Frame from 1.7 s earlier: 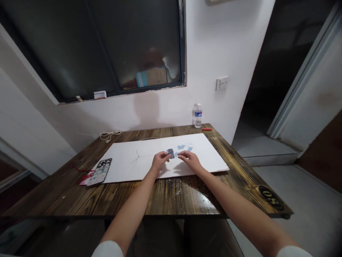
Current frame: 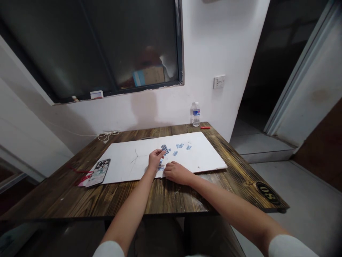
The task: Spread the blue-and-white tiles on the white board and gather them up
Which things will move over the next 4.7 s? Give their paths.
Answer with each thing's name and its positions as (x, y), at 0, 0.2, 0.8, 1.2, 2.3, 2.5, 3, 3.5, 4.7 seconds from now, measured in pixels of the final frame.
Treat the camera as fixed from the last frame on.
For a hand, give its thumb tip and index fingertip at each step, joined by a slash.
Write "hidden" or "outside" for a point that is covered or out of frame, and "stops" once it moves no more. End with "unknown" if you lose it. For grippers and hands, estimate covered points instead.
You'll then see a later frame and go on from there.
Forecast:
stack of blue-and-white tiles: (165, 149) (164, 150) (169, 152) (172, 154) (168, 152) (167, 152) (166, 151) (166, 151) (169, 153)
blue-and-white tile: (161, 168) (161, 168) (161, 168) (161, 168) (162, 169) (163, 172) (164, 174) (165, 174) (174, 152)
left hand: (166, 151)/(164, 153) (166, 151)/(164, 153) (170, 154)/(167, 156) (173, 158)/(170, 160) (169, 154)/(167, 156) (167, 153)/(165, 155) (168, 153)/(165, 155) (168, 153)/(165, 155) (169, 155)/(168, 157)
right hand: (166, 177)/(167, 178) (167, 174)/(168, 175) (174, 155)/(175, 158) (174, 156)/(177, 159) (167, 182)/(162, 173) (168, 180)/(164, 175) (168, 178)/(165, 175) (169, 178)/(167, 174) (176, 154)/(176, 156)

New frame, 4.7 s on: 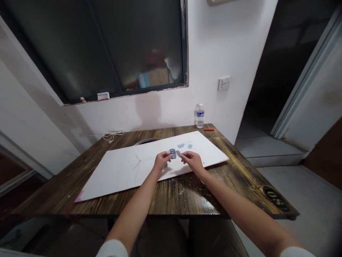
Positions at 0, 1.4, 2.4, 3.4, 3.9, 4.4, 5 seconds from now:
stack of blue-and-white tiles: (173, 153) (178, 159) (171, 152) (171, 152) (165, 151) stops
blue-and-white tile: (166, 165) (166, 165) (166, 165) (166, 165) (165, 163) (169, 167) (174, 171)
left hand: (173, 155)/(171, 157) (179, 162)/(177, 162) (172, 155)/(170, 156) (171, 154)/(169, 156) (166, 151)/(164, 153) stops
right hand: (180, 155)/(180, 157) (178, 158)/(181, 159) (185, 158)/(185, 154) (185, 159)/(185, 158) (170, 177)/(165, 166) (171, 179)/(167, 170) (175, 177)/(174, 176)

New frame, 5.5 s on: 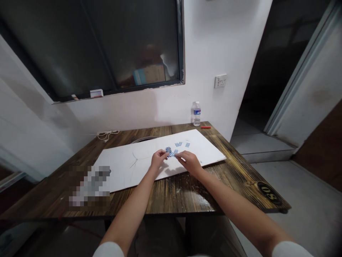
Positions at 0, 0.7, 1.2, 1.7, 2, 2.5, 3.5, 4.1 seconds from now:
blue-and-white tile: (176, 152) (176, 152) (176, 152) (177, 154) (179, 160) (184, 166) (179, 151) hidden
right hand: (177, 157)/(174, 156) (176, 158)/(172, 157) (177, 158)/(177, 147) (174, 166)/(174, 157) (176, 164)/(176, 159) (185, 172)/(180, 167) (181, 154)/(178, 154) (176, 159)/(172, 157)

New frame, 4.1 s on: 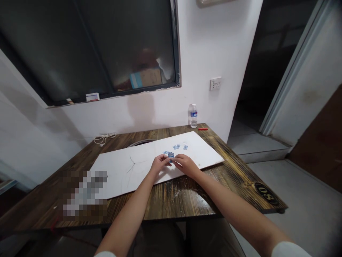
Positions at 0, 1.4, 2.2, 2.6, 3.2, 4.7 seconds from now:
stack of blue-and-white tiles: (170, 156) (163, 153) (165, 153) (167, 153) (163, 152) (156, 151)
blue-and-white tile: (185, 147) (184, 147) (173, 148) hidden hidden hidden
left hand: (172, 158)/(169, 160) (164, 154)/(162, 155) (166, 154)/(164, 156) (168, 156)/(166, 157) (164, 152)/(163, 154) (156, 151)/(156, 153)
right hand: (174, 162)/(170, 160) (187, 152)/(186, 152) (176, 149)/(171, 149) (169, 156)/(166, 155) (170, 157)/(164, 153) (168, 165)/(166, 166)

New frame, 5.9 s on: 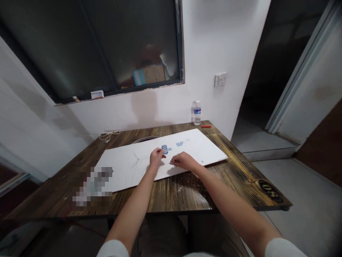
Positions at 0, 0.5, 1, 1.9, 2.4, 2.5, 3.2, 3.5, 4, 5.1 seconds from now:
blue-and-white tile: (173, 161) (173, 150) hidden hidden hidden hidden hidden hidden hidden hidden
blue-and-white tile: hidden hidden hidden (175, 160) (176, 170) (176, 169) (174, 149) (173, 151) hidden hidden
left hand: (165, 150)/(164, 152) (171, 153)/(169, 154) (171, 152)/(169, 154) (165, 148)/(163, 151) (166, 149)/(163, 152) (166, 149)/(163, 152) (170, 151)/(167, 154) (171, 152)/(168, 155) (171, 152)/(169, 154) (166, 149)/(165, 152)
right hand: (171, 163)/(170, 164) (176, 153)/(171, 152) (175, 153)/(170, 152) (180, 177)/(173, 167) (180, 173)/(176, 171) (178, 171)/(176, 171) (175, 149)/(177, 151) (174, 151)/(176, 155) (171, 156)/(175, 160) (191, 141)/(189, 139)

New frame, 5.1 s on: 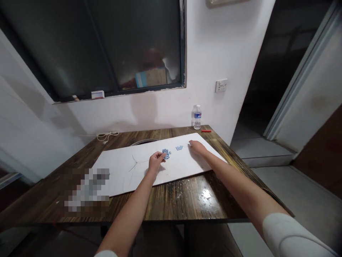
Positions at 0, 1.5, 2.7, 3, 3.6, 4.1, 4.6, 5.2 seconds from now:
blue-and-white tile: (179, 148) (179, 148) (179, 148) (179, 148) (179, 148) (179, 148) (179, 150) (171, 148)
right hand: (191, 145)/(189, 143) (184, 148)/(181, 146) (185, 147)/(184, 145) (190, 155)/(191, 147) (192, 158)/(194, 153) (184, 152)/(186, 149) (183, 151)/(183, 153) (175, 150)/(172, 149)

